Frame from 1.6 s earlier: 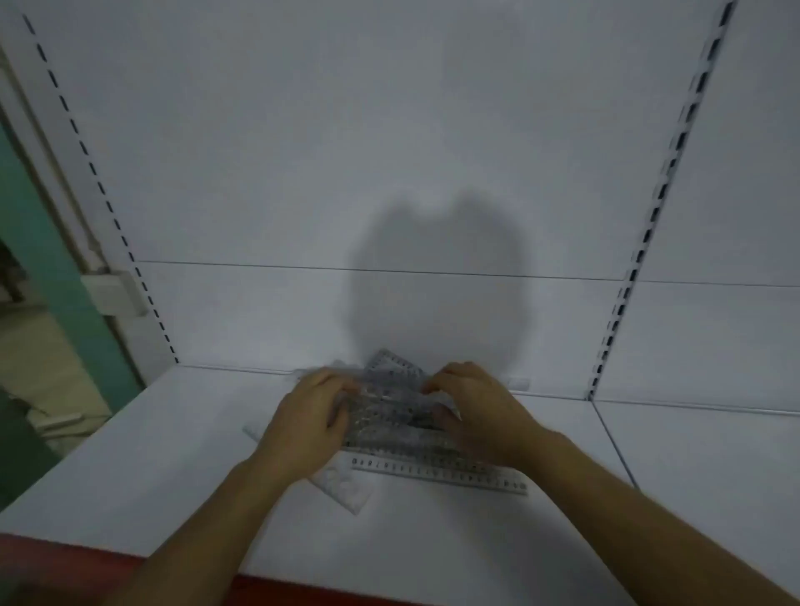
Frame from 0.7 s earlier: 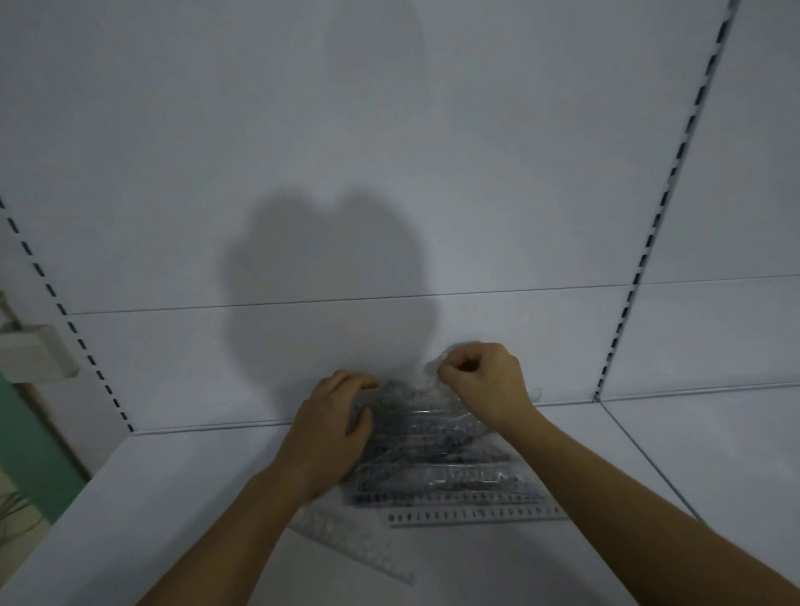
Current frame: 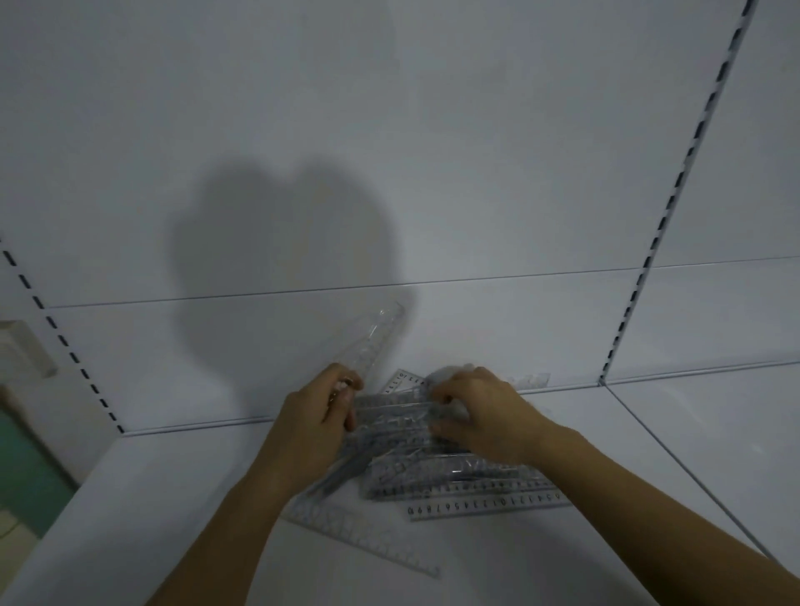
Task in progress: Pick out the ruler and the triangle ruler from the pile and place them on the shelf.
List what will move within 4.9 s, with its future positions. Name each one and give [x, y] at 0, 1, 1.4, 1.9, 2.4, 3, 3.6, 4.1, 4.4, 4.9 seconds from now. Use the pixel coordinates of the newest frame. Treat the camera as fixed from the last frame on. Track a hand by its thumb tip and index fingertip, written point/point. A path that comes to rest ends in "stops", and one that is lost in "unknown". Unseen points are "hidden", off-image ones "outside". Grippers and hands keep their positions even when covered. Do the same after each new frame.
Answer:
clear stencil ruler: [369, 350] [444, 351] outside outside outside outside outside outside hidden hidden
clear stencil ruler: hidden [525, 391] outside outside outside outside outside outside hidden hidden
left hand: [346, 386]/[362, 393] [417, 411]/[428, 355] [791, 484]/[794, 420] outside outside outside outside outside outside outside
right hand: [428, 417]/[434, 413] [580, 441]/[579, 416] outside outside outside outside outside outside outside outside

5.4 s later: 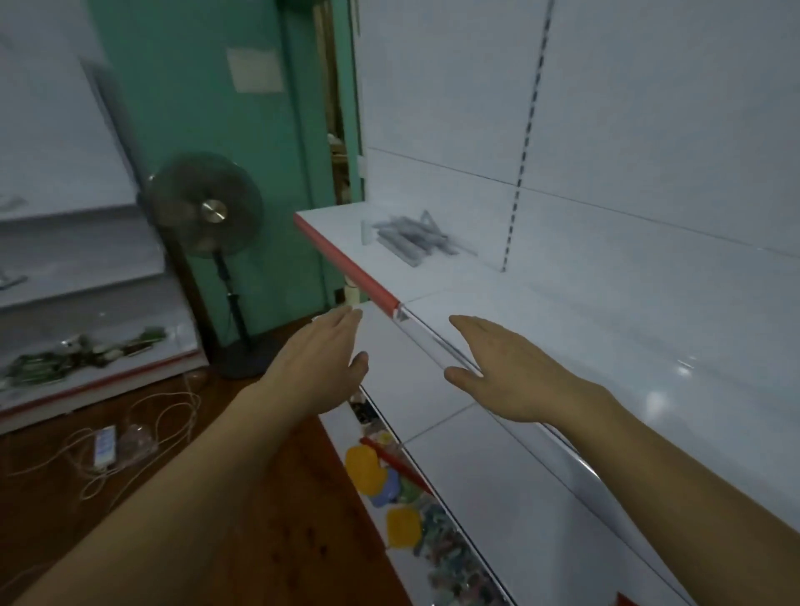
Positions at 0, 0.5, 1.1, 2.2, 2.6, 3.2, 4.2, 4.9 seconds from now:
clear ruler with black numbers: hidden hidden hidden [398, 204] [392, 198] [420, 198] outside hidden
clear ruler with cut-out shapes: hidden hidden hidden hidden hidden [453, 236] outside hidden
left hand: [372, 348]/[362, 301] [305, 262]/[300, 237] [371, 223]/[378, 208] [391, 215]/[394, 212] [384, 200]/[394, 192] [409, 218]/[426, 197] outside unknown
right hand: [445, 364]/[453, 309] [356, 270]/[361, 253] [409, 229]/[416, 217] [415, 229]/[419, 226] [428, 213]/[427, 217] [448, 243]/[465, 241] outside unknown

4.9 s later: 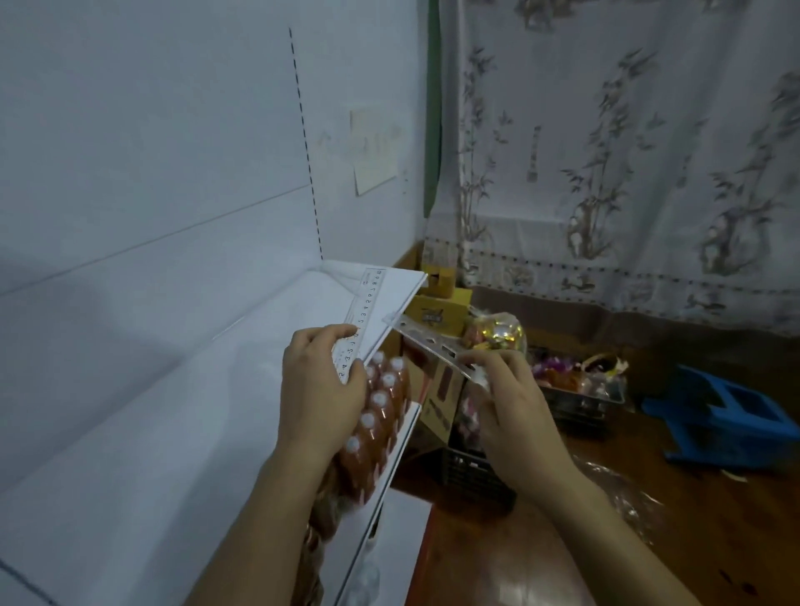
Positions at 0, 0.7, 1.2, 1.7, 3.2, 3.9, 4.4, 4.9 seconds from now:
clear ruler with black numbers: [359, 319] [333, 271] [339, 284] stops
clear ruler with cut-out shapes: [438, 349] [365, 267] [349, 272] stops
left hand: [359, 357]/[355, 324] [340, 286]/[335, 272] [336, 276]/[334, 276] [317, 290]/[309, 283] unknown
right hand: [468, 394]/[458, 356] [382, 274]/[374, 264] [355, 272]/[351, 269] [361, 269]/[347, 264] unknown

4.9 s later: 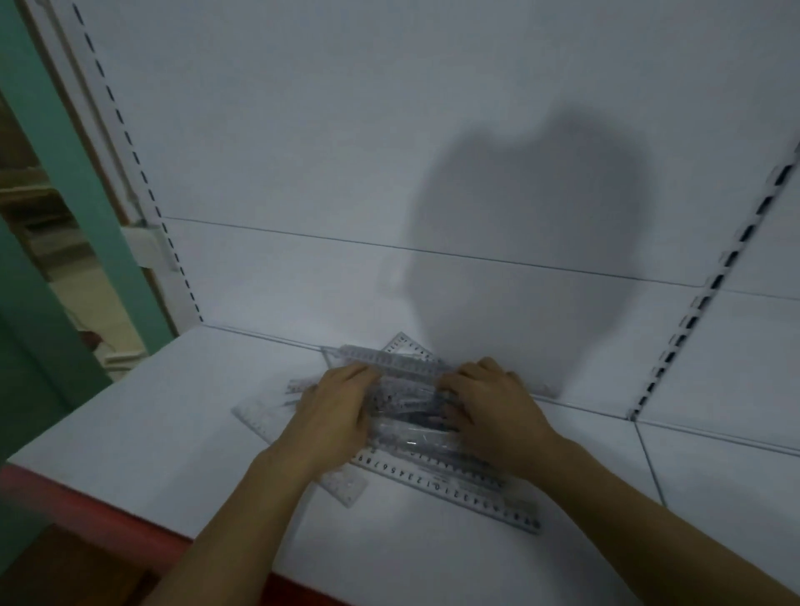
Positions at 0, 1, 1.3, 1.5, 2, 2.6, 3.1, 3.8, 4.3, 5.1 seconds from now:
thin flexible clear ruler: [390, 364] [400, 336] [405, 340] [415, 334] [768, 446] hidden hidden outside hidden hidden
small clear triangle ruler: hidden hidden hidden [455, 374] outside hidden hidden outside hidden hidden
left hand: [359, 410]/[382, 370] [344, 373]/[349, 364] [363, 376]/[360, 350] [372, 365]/[374, 343] [671, 483]/[670, 444] outside unknown
right hand: [447, 404]/[440, 394] [433, 402]/[431, 375] [450, 384]/[445, 380] [484, 372]/[480, 373] outside unknown

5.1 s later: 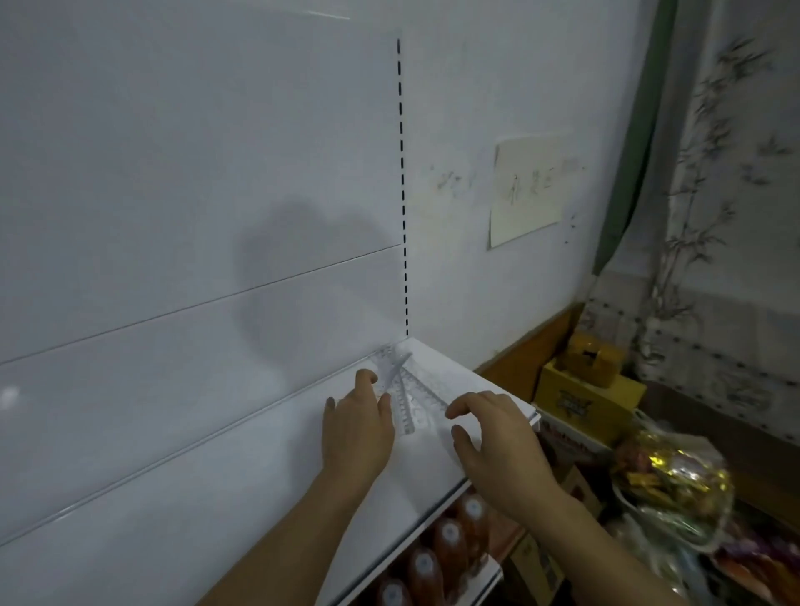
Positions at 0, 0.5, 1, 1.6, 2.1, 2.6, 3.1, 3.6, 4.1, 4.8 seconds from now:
thin flexible clear ruler: [391, 379] [409, 363] hidden hidden hidden hidden hidden hidden hidden hidden
left hand: [380, 391]/[374, 380] [297, 422]/[284, 405] outside unknown
right hand: [452, 428]/[443, 417] [380, 421]/[370, 402] outside unknown

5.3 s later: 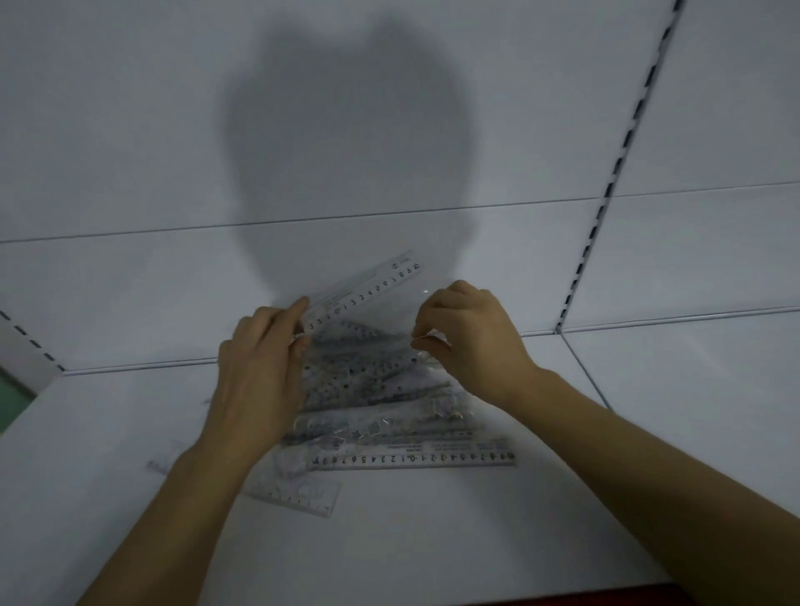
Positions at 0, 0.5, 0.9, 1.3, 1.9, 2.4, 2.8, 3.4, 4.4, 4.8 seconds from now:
clear ruler with bold numbers: [356, 295] [772, 322] outside outside outside outside outside outside outside hidden
small clear triangle ruler: [419, 335] [795, 339] outside outside outside hidden hidden hidden outside hidden
left hand: [294, 342]/[302, 302] [562, 357]/[543, 310] outside outside outside outside outside outside outside outside
right hand: [417, 343]/[424, 339] [752, 352]/[762, 366] outside outside outside outside outside outside outside outside

